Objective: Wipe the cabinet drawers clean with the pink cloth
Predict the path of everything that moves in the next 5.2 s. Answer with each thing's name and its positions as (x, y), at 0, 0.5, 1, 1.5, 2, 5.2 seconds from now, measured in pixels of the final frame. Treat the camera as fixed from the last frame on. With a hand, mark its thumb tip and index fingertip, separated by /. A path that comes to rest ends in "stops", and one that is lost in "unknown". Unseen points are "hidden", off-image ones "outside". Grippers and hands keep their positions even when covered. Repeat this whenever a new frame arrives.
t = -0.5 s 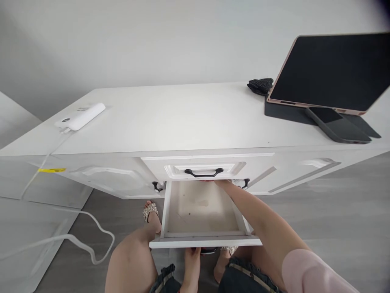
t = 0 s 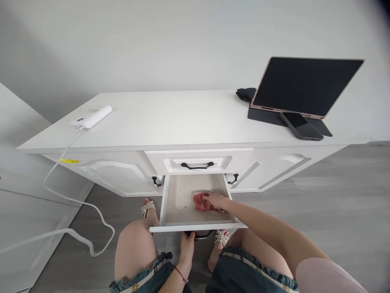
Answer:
pink patterned cloth: (203, 202) (201, 206) (219, 225) (169, 222) (167, 217) (248, 214)
white drawer with black handle: (197, 230) (199, 227) (195, 230) (205, 218) (206, 211) (196, 210)
left hand: (194, 232)/(193, 230) (195, 230)/(193, 228) (194, 233)/(191, 234) (193, 227)/(191, 226) (195, 224)/(193, 216) (198, 215)/(195, 217)
right hand: (208, 204)/(207, 202) (219, 211)/(204, 206) (239, 239)/(222, 225) (182, 228)/(171, 218) (178, 223)/(169, 219) (250, 213)/(254, 211)

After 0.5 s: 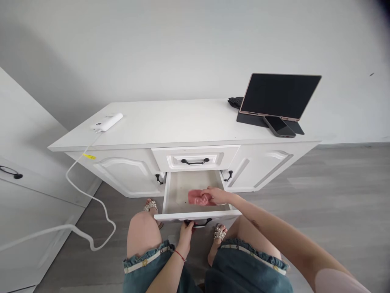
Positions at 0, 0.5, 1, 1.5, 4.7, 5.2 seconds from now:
pink patterned cloth: (199, 198) (214, 213) (171, 210) (169, 207) (240, 203) (258, 192)
white drawer with black handle: (197, 218) (194, 220) (203, 209) (204, 203) (195, 203) (195, 193)
left hand: (195, 221)/(192, 219) (194, 223)/(191, 223) (192, 218)/(190, 217) (194, 215)/(192, 208) (197, 208)/(194, 209) (197, 197)/(193, 198)
right hand: (215, 201)/(202, 198) (232, 224)/(218, 213) (183, 215)/(173, 207) (179, 212)/(171, 209) (242, 202)/(244, 200) (257, 192)/(256, 188)

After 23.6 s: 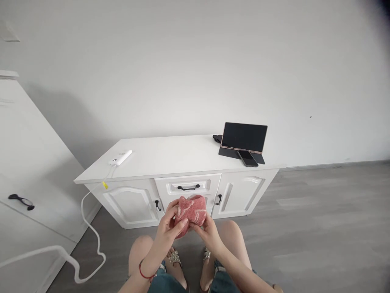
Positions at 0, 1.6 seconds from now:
pink patterned cloth: (191, 212) (183, 234)
left hand: (185, 218)/(187, 212) (178, 236)/(184, 229)
right hand: (191, 223)/(192, 212) (179, 220)/(180, 212)

